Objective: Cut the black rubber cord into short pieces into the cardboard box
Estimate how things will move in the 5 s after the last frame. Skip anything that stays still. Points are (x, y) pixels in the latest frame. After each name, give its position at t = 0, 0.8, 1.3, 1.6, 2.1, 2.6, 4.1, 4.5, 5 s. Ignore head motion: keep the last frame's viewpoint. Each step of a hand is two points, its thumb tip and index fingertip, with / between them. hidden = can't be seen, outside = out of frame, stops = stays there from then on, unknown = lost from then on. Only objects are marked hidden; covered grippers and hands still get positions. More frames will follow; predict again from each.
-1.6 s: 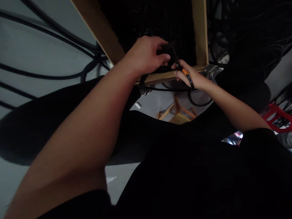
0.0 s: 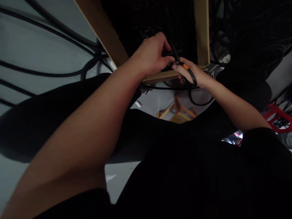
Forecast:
long black rubber cord: (168, 54) (165, 48) (167, 51) (167, 52) (168, 53) (166, 55) (165, 45) (165, 46) (165, 50)
left hand: (170, 60)/(170, 52) (163, 53)/(164, 46) (168, 56)/(171, 51) (170, 58)/(171, 52) (169, 58)/(170, 53) (167, 58)/(168, 55) (165, 50)/(166, 44) (165, 51)/(166, 45) (168, 53)/(169, 49)
right hand: (167, 64)/(175, 68) (174, 63)/(179, 65) (172, 69)/(175, 67) (173, 68)/(174, 66) (169, 66)/(175, 67) (166, 67)/(176, 71) (174, 61)/(177, 63) (172, 63)/(174, 63) (172, 65)/(174, 67)

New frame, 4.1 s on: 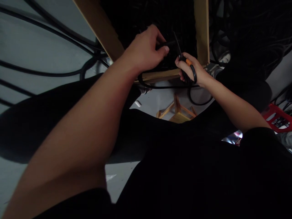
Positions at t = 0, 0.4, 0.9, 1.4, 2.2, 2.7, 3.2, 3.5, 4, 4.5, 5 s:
black and orange scissors: (182, 58) (180, 60) (180, 61) (180, 62) (181, 60) (186, 53) (175, 68) (174, 70) (176, 63) (182, 74) (167, 64)
long black rubber cord: (164, 44) (164, 45) (165, 49) (165, 51) (163, 47) (155, 25) outside outside (118, 6) (155, 48) (140, 48)
left hand: (165, 50)/(165, 43) (165, 50)/(166, 44) (168, 53)/(168, 48) (167, 55)/(168, 51) (166, 51)/(166, 47) (158, 30)/(159, 30) outside unknown
right hand: (173, 60)/(176, 63) (172, 63)/(174, 63) (172, 64)/(174, 66) (164, 62)/(177, 68) (169, 59)/(175, 64) (172, 54)/(175, 55) (175, 75)/(173, 63) (177, 76)/(173, 66) (169, 68)/(172, 58) (174, 80)/(177, 68) (157, 67)/(164, 61)

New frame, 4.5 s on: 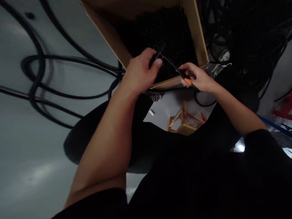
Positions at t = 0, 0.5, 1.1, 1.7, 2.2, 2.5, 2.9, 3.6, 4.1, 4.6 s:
black and orange scissors: (182, 75) (167, 68) (172, 67) (182, 67) (181, 71) (179, 70) (183, 69) (181, 69) (181, 65) (179, 65)
long black rubber cord: (156, 57) (144, 60) (156, 59) (165, 58) (166, 65) (166, 62) (169, 63) (164, 63) (167, 63) (161, 58)
left hand: (160, 61)/(161, 59) (150, 58)/(152, 66) (158, 63)/(158, 67) (167, 62)/(166, 60) (170, 69)/(169, 69) (167, 64)/(167, 67) (170, 62)/(167, 71) (176, 65)/(172, 60) (174, 67)/(169, 63) (170, 59)/(166, 54)
right hand: (176, 81)/(178, 71) (159, 72)/(165, 67) (160, 68)/(171, 68) (170, 61)/(181, 70) (170, 67)/(182, 73) (167, 67)/(180, 72) (170, 68)/(179, 73) (169, 73)/(177, 72) (166, 68)/(177, 72) (164, 62)/(177, 72)

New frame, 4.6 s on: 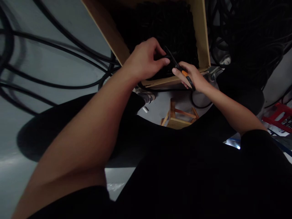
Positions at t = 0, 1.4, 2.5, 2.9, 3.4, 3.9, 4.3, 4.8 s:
black and orange scissors: (179, 68) (183, 70) (185, 72) (184, 72) (185, 71) (181, 73) (180, 69) (181, 67)
long black rubber cord: (161, 57) (170, 61) (169, 62) (171, 66) (169, 61) (167, 52) (163, 40) (160, 34)
left hand: (170, 60)/(166, 54) (171, 60)/(171, 63) (167, 58)/(167, 68) (171, 61)/(170, 72) (172, 58)/(169, 67) (180, 56)/(171, 57) (178, 44)/(170, 47) (178, 35)/(168, 41)
right hand: (164, 64)/(177, 74) (170, 73)/(178, 73) (177, 77)/(176, 74) (174, 75)/(176, 74) (173, 73)/(177, 75) (171, 77)/(173, 68) (176, 72)/(178, 59) (176, 70)/(182, 68)

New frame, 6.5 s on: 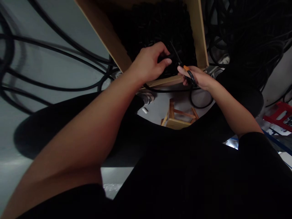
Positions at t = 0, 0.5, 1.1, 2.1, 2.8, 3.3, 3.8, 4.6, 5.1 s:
black and orange scissors: (182, 65) (182, 68) (182, 70) (183, 77) (179, 68) (180, 75) (181, 74) (182, 73) (198, 52)
long black rubber cord: (165, 57) (164, 57) (170, 59) (155, 64) (164, 52) (171, 66) (170, 71) (168, 65) (167, 61)
left hand: (172, 59)/(167, 56) (167, 60)/(167, 58) (169, 61)/(169, 65) (167, 71)/(162, 64) (164, 56)/(163, 62) (169, 70)/(167, 69) (170, 73)/(167, 75) unknown

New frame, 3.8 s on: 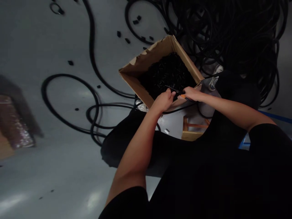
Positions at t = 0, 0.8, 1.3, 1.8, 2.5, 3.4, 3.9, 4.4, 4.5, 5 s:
black and orange scissors: (179, 91) (180, 90) (185, 71) (179, 88) (178, 86) (177, 92) stops
long black rubber cord: (173, 92) (170, 88) (168, 86) (165, 85) (167, 88) stops

